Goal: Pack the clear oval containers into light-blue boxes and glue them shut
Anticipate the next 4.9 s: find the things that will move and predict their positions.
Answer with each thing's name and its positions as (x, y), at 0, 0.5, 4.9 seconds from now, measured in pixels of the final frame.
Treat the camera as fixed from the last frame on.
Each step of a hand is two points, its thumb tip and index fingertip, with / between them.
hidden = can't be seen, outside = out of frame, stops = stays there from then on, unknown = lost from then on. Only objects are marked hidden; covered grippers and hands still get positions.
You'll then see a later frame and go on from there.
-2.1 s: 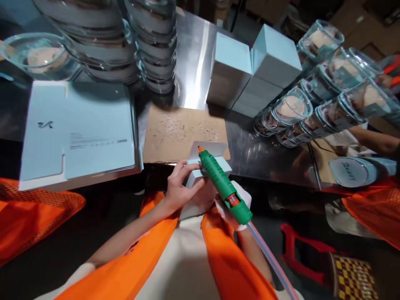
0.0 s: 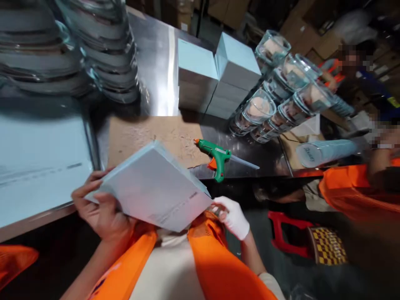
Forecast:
light-blue cardboard box: (156, 187) (192, 195) (175, 189)
left hand: (114, 188)/(115, 182) (186, 209)/(180, 180) (166, 187)/(162, 181)
right hand: (217, 210)/(210, 199) (234, 159)/(229, 158) (216, 166)/(220, 165)

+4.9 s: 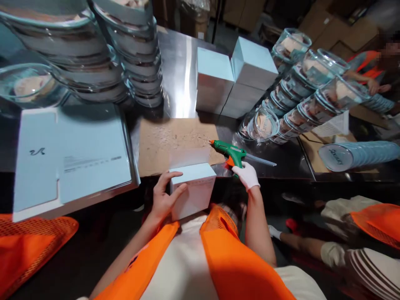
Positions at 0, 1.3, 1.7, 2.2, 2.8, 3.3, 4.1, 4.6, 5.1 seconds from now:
light-blue cardboard box: (192, 185) (196, 185) (195, 188) (201, 197) (197, 196) (203, 186) (201, 77) (219, 52) (219, 52)
light-blue cardboard box: (72, 154) (72, 154) (72, 154) (72, 154) (72, 154) (72, 154) (72, 154) (72, 154) (99, 132)
left hand: (185, 183)/(181, 177) (190, 183)/(184, 176) (187, 186)/(182, 179) (185, 186)/(174, 171) (180, 179)/(182, 179) (183, 161)/(181, 160) (153, 170)/(133, 147) (63, 162)/(58, 153) (42, 151)/(24, 132)

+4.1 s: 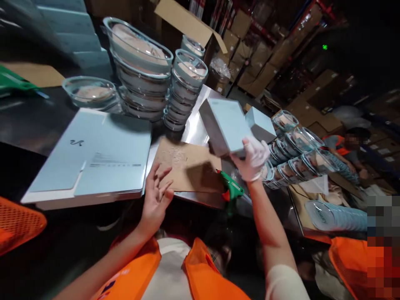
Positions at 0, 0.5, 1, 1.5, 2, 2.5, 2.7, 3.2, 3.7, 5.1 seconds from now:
green hot glue gun: (231, 187) (231, 187) (231, 187) (231, 187) (231, 187) (231, 187) (231, 187) (229, 186) (249, 195) (229, 186)
light-blue cardboard box: (225, 127) (239, 115) stops
light-blue cardboard box: (94, 152) (94, 152) (146, 146) (167, 233) (167, 221) (204, 210) (207, 216) (189, 205) (198, 207) (195, 211)
left hand: (172, 185)/(157, 161) (107, 160)/(97, 150) (111, 151)/(97, 132) (154, 218)/(167, 208) (163, 228)/(169, 205) (191, 231)/(185, 216) (195, 236)/(187, 212) (180, 213)/(172, 202) (196, 202)/(191, 193) (188, 203)/(181, 193)
right hand: (232, 151)/(241, 140) (241, 143)/(247, 135) (237, 221)/(236, 210) (203, 230)/(196, 227) (213, 238)/(207, 229) unknown

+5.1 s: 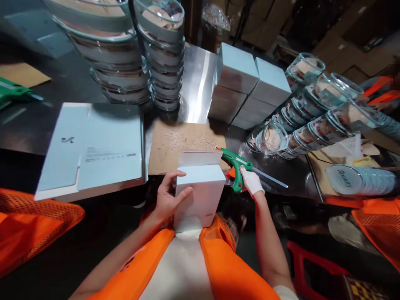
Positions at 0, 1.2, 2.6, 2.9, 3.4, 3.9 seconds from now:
light-blue cardboard box: (199, 192) (200, 184) (209, 203) (204, 205) (212, 196) (207, 198)
clear oval container: (273, 138) (273, 138) (268, 164) (273, 174) (205, 199) hidden
left hand: (190, 186)/(183, 177) (163, 176)/(157, 174) (202, 232)/(194, 190) (203, 234)/(197, 190) unknown
right hand: (238, 163)/(239, 176) (225, 214)/(224, 214) (286, 157)/(292, 127) (268, 188)/(317, 159) (235, 208)/(237, 178) (224, 192)/(232, 181)

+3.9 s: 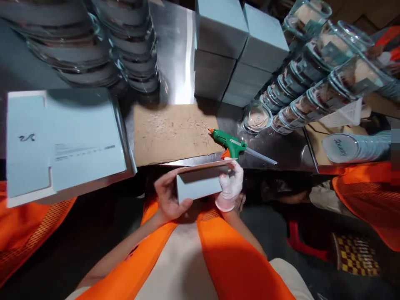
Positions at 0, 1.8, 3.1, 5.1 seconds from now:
green hot glue gun: (229, 143) (225, 167) (238, 142) (238, 142)
light-blue cardboard box: (202, 182) (193, 177) (195, 191) outside
light-blue cardboard box: (66, 142) (66, 142) (66, 142) (184, 167)
left hand: (188, 199)/(173, 171) (190, 174)/(187, 168) (182, 174)/(181, 169) (155, 176)/(156, 166)
right hand: (221, 174)/(228, 162) (218, 182)/(223, 182) (215, 185)/(208, 171) (225, 172)/(228, 158)

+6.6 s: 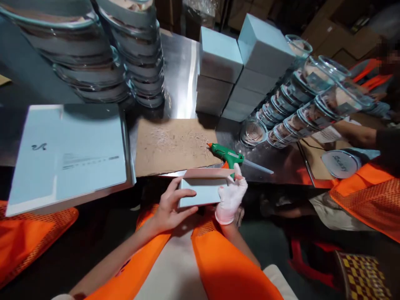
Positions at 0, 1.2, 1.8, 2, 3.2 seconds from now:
green hot glue gun: (227, 156) (215, 189) (237, 168) (235, 166) (226, 156)
light-blue cardboard box: (203, 189) (194, 190) (191, 187) (192, 189) (181, 185)
left hand: (192, 206)/(188, 192) (195, 181)/(191, 175) (184, 183)/(180, 176) (183, 184)/(178, 177) (153, 169)/(147, 168)
right hand: (222, 185)/(233, 173) (208, 199)/(213, 199) (225, 176)/(224, 178) unknown

